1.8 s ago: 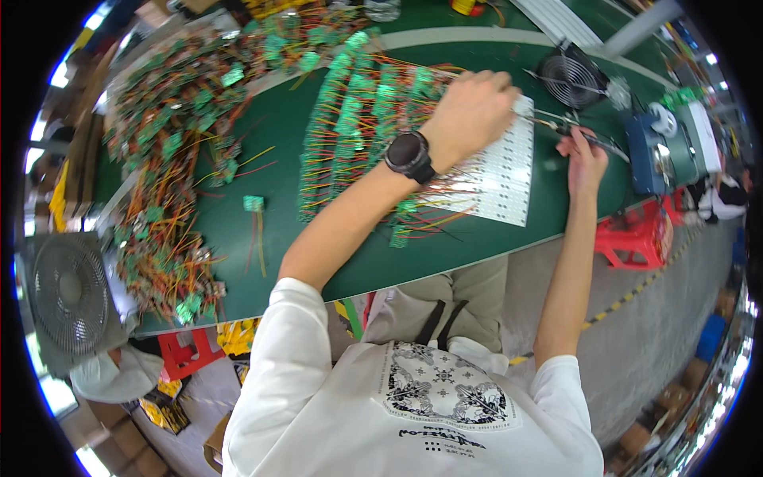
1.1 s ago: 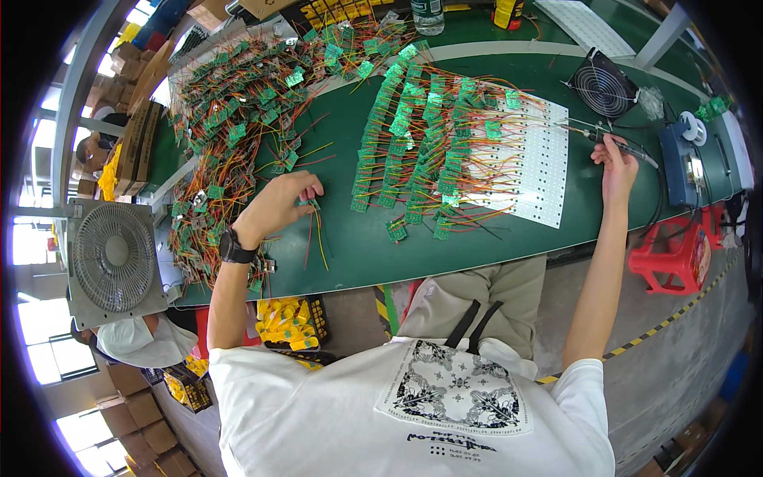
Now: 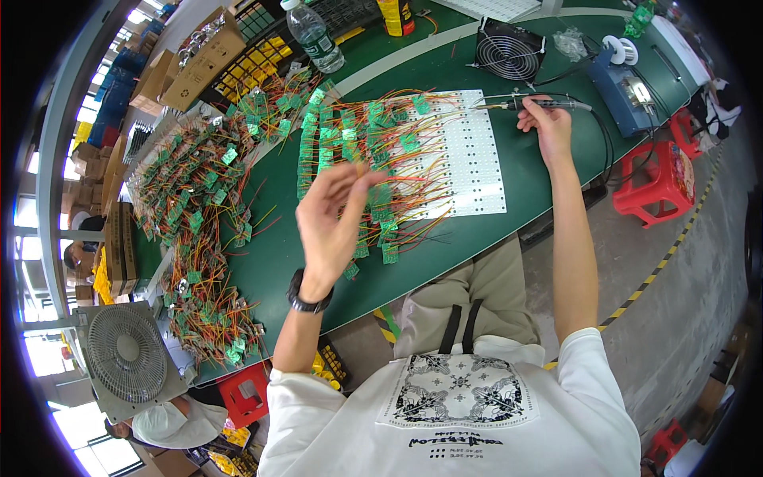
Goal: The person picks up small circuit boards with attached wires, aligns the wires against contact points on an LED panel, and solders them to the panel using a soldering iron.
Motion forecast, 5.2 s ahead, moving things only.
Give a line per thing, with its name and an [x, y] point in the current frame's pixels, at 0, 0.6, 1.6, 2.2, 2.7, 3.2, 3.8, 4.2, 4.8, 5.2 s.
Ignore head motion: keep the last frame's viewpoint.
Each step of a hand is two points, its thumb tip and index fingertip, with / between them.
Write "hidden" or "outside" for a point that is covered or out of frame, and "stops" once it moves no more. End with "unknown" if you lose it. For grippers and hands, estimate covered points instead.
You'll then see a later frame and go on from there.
small green circuit board with wires: [355, 174] hidden hidden hidden [401, 117] stops
left hand: [363, 182]/[365, 168] [457, 115]/[457, 109] [451, 126]/[449, 124] [454, 124]/[450, 121] [471, 130]/[464, 129] [467, 128]/[462, 128] [457, 124]/[452, 123] [458, 124]/[452, 124] unknown

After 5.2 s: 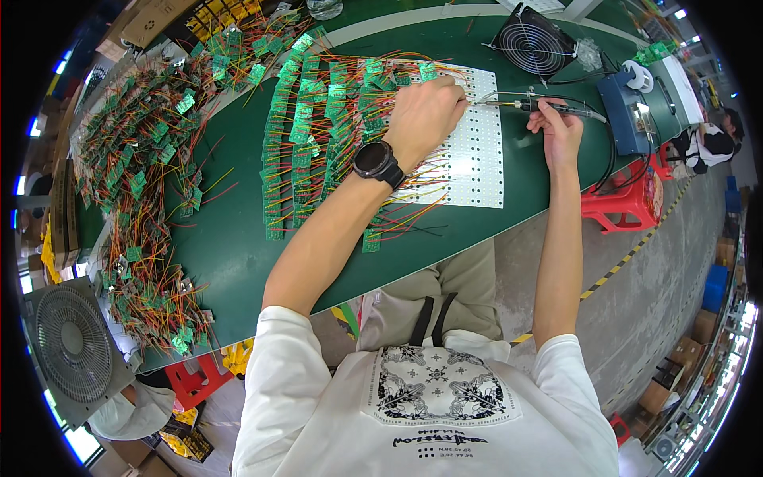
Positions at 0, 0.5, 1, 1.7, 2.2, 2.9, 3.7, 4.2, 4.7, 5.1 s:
small green circuit board with wires: hidden hidden [185, 206] hidden hidden [191, 229] stops
small green circuit board with wires: hidden hidden [189, 185] [187, 208] [196, 200] [274, 158] [361, 112] [404, 95] hidden hidden
left hand: [464, 103]/[454, 102] [437, 88]/[426, 65] [200, 191]/[190, 212] [186, 206]/[194, 219] [186, 195]/[190, 187] [277, 157]/[284, 144] [454, 113]/[452, 107] [453, 117]/[448, 116] stops

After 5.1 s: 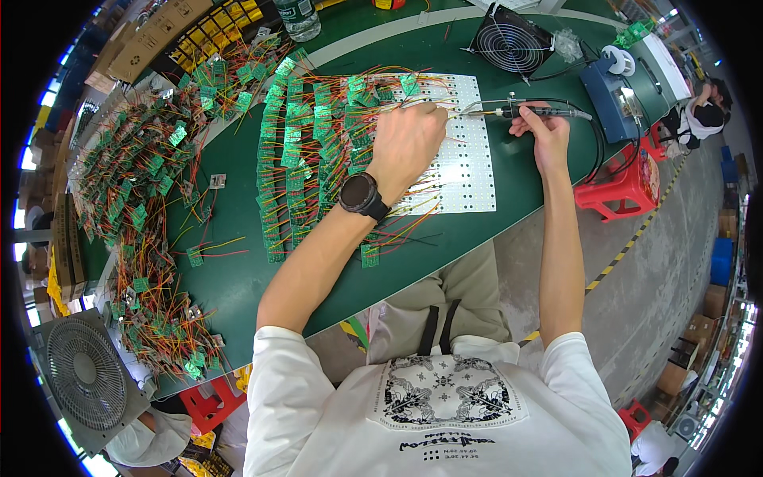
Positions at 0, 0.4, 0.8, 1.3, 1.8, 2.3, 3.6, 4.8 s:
small green circuit board with wires: hidden hidden hidden hidden [387, 120] hidden hidden [396, 137]
small green circuit board with wires: [217, 181] [217, 181] [217, 181] [217, 181] [217, 181] [217, 181] [217, 181] [204, 196]
left hand: [439, 125]/[437, 124] [439, 124]/[437, 122] [439, 125]/[437, 123] [446, 119]/[442, 117] [463, 143]/[455, 137] [449, 125]/[445, 120] [446, 124]/[444, 119] [207, 177]/[205, 180]

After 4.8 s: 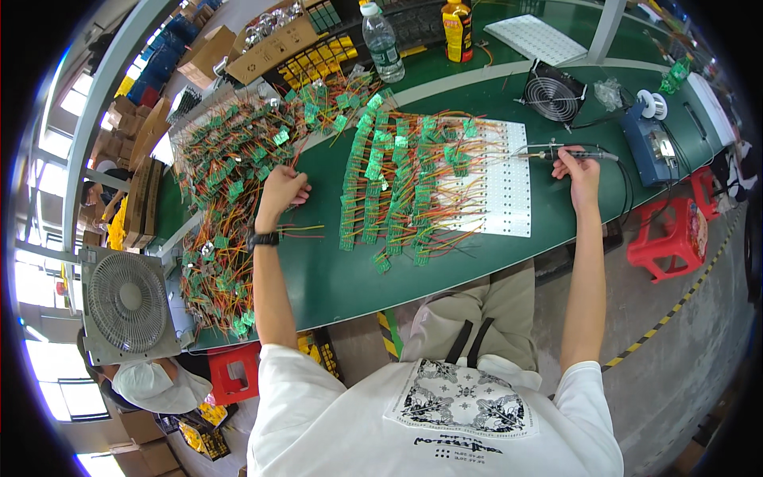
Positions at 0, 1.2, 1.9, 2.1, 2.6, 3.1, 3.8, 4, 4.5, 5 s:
left hand: [304, 173]/[300, 176] [476, 160]/[482, 162] [501, 168]/[498, 163] [498, 167]/[493, 163] [492, 162]/[487, 161] [490, 161]/[486, 160] [491, 162]/[486, 161] [490, 161]/[485, 160] [503, 191]/[501, 181] [499, 176]/[498, 171]

